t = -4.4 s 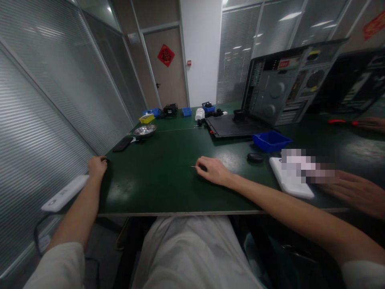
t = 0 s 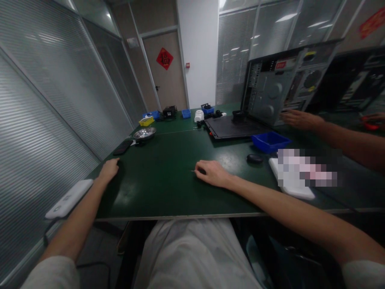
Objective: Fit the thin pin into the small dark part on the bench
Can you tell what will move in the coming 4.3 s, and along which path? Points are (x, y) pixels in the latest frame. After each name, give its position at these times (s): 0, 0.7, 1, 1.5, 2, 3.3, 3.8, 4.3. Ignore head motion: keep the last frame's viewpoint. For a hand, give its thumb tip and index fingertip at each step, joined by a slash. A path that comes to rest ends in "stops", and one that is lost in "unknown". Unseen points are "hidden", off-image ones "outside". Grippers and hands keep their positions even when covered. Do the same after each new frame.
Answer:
small dark part: (119, 162) (189, 168) (188, 171) (188, 172) (188, 172) (185, 169) (185, 169) (130, 158)
left hand: (118, 165)/(121, 160) (190, 172)/(196, 159) (191, 173)/(194, 171) (190, 173)/(193, 171) (190, 174)/(192, 172) (187, 169)/(189, 170) (189, 173)/(191, 170) (134, 159)/(135, 157)

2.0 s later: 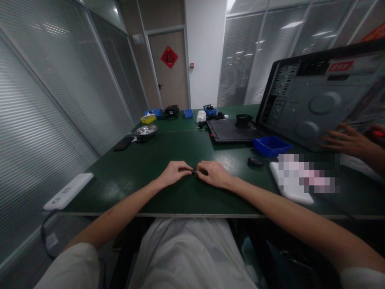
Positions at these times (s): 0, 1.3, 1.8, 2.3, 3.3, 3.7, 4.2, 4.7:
small dark part: (189, 171) (187, 168) (187, 167) (131, 154) (110, 158) stops
left hand: (192, 173)/(194, 171) (189, 168)/(191, 169) (191, 172)/(193, 169) (135, 155)/(136, 153) (111, 158)/(112, 156) stops

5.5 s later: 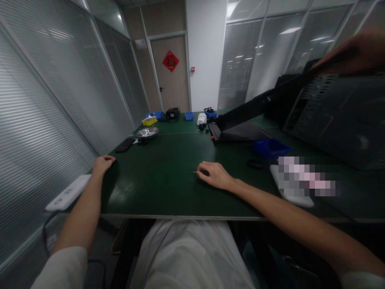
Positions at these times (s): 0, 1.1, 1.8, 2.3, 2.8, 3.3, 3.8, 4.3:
small dark part: (112, 160) hidden (188, 171) (189, 173) (190, 173) (190, 173) (188, 169) (189, 168)

